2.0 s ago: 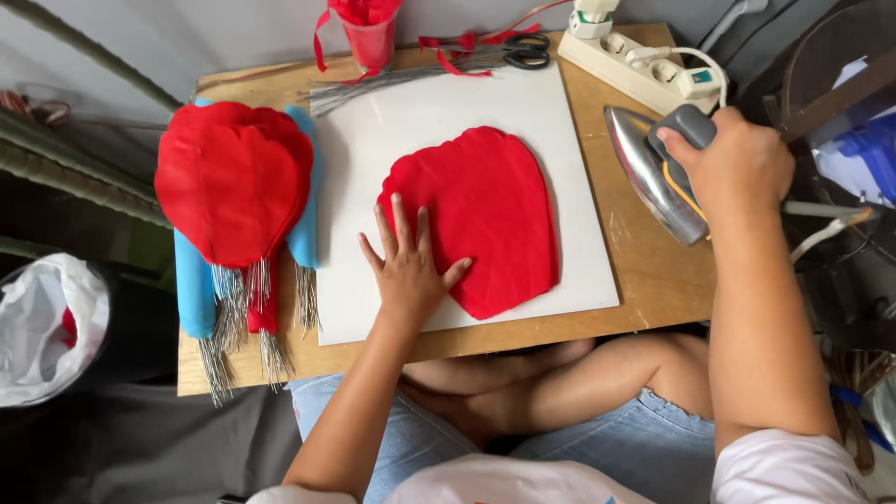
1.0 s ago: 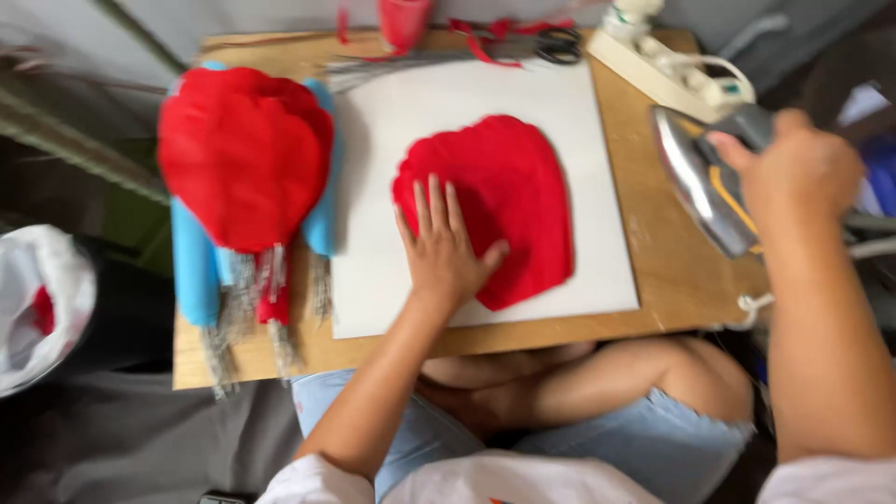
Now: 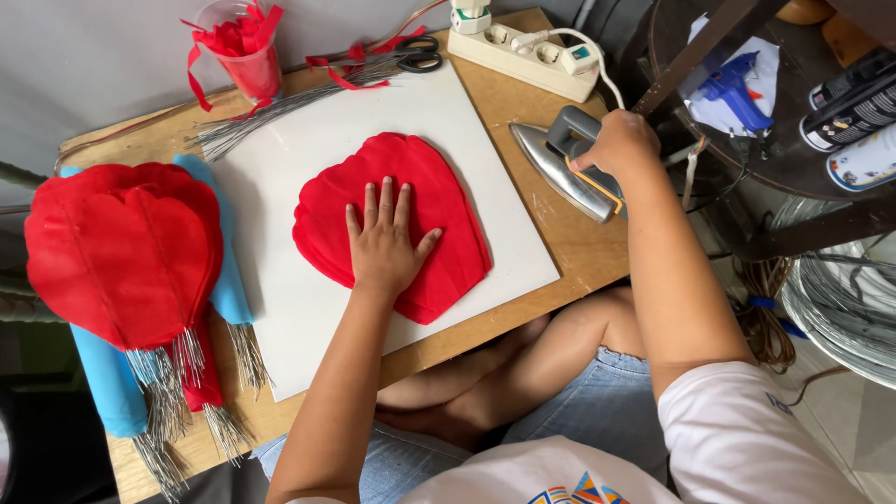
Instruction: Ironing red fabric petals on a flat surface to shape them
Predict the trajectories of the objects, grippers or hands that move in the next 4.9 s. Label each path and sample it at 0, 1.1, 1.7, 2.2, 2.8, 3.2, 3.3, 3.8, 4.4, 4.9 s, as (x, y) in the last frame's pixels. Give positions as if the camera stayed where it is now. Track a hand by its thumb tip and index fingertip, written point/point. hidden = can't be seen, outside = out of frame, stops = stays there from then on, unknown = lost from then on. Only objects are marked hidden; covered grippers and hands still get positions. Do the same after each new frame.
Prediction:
gray clothes iron: (571, 165) (567, 166) (566, 167) (568, 166) (547, 148) (614, 188) (633, 202) (585, 108) stops
right hand: (576, 168)/(605, 133) (563, 158)/(601, 129) (570, 172)/(594, 130) (564, 169)/(585, 131) (536, 109)/(570, 113) (606, 158)/(637, 161) (625, 173)/(654, 176) (597, 85)/(624, 97) (610, 110)/(596, 124) (588, 132)/(608, 112)

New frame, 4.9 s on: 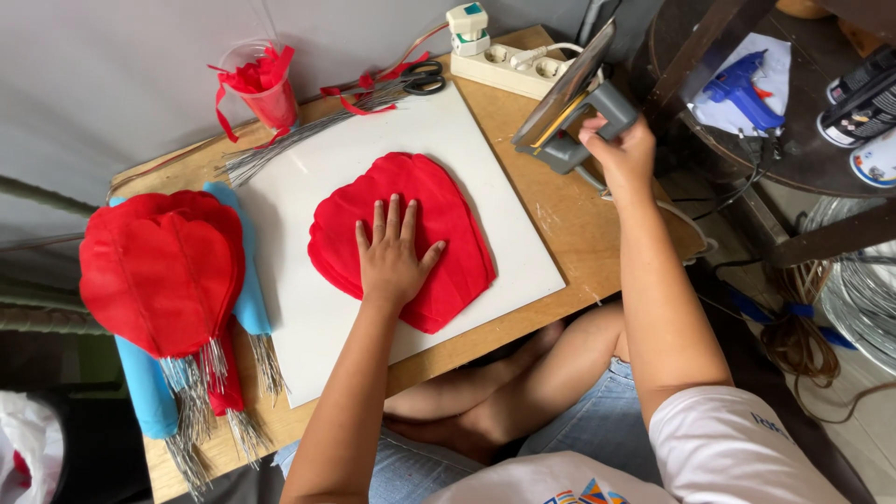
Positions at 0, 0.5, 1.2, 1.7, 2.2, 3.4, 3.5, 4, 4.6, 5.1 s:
gray clothes iron: (577, 109) (557, 113) stops
left hand: (443, 240)/(413, 201) (428, 254)/(389, 212) (416, 272)/(349, 224) (418, 268)/(355, 221) (412, 269)/(389, 232) (421, 237)/(395, 203) (421, 238)/(396, 204) (418, 246)/(407, 222) (486, 403)/(485, 393) (471, 388)/(476, 379)
right hand: (583, 135)/(602, 115) (560, 188)/(595, 149) (398, 259)/(389, 218) (399, 243)/(404, 195) (397, 241)/(407, 186) (414, 240)/(416, 181) (427, 227)/(432, 178) (564, 273)/(568, 247) (595, 301)/(599, 276) (575, 293)/(578, 272)

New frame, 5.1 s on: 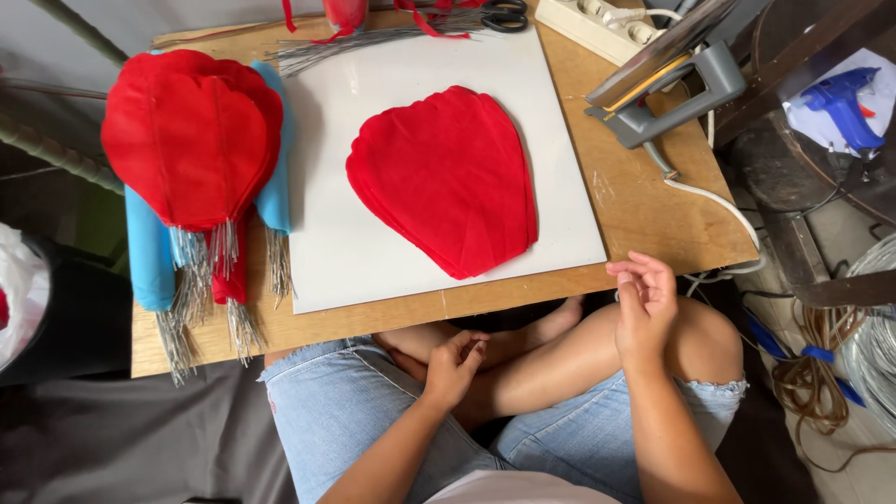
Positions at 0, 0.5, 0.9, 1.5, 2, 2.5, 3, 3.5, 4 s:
red fabric petal: (447, 178) (447, 178) (447, 178) (447, 178) (447, 178) (431, 168) (434, 166) (436, 170) (451, 180)
left hand: (481, 348)/(487, 342) (487, 355)/(491, 349) (486, 356)/(490, 349) (458, 371)/(465, 360) (443, 313)/(451, 299) (440, 243)/(440, 233) (443, 250)/(442, 244) (450, 249)/(444, 233) (450, 188)/(389, 156)
right hand: (622, 277)/(632, 256) (617, 277)/(628, 255) (581, 284)/(588, 261) (474, 269)/(457, 216) (501, 237)/(501, 184) (507, 222)/(504, 190) (481, 243)/(470, 234) (502, 201)/(500, 212) (506, 221)/(502, 228)

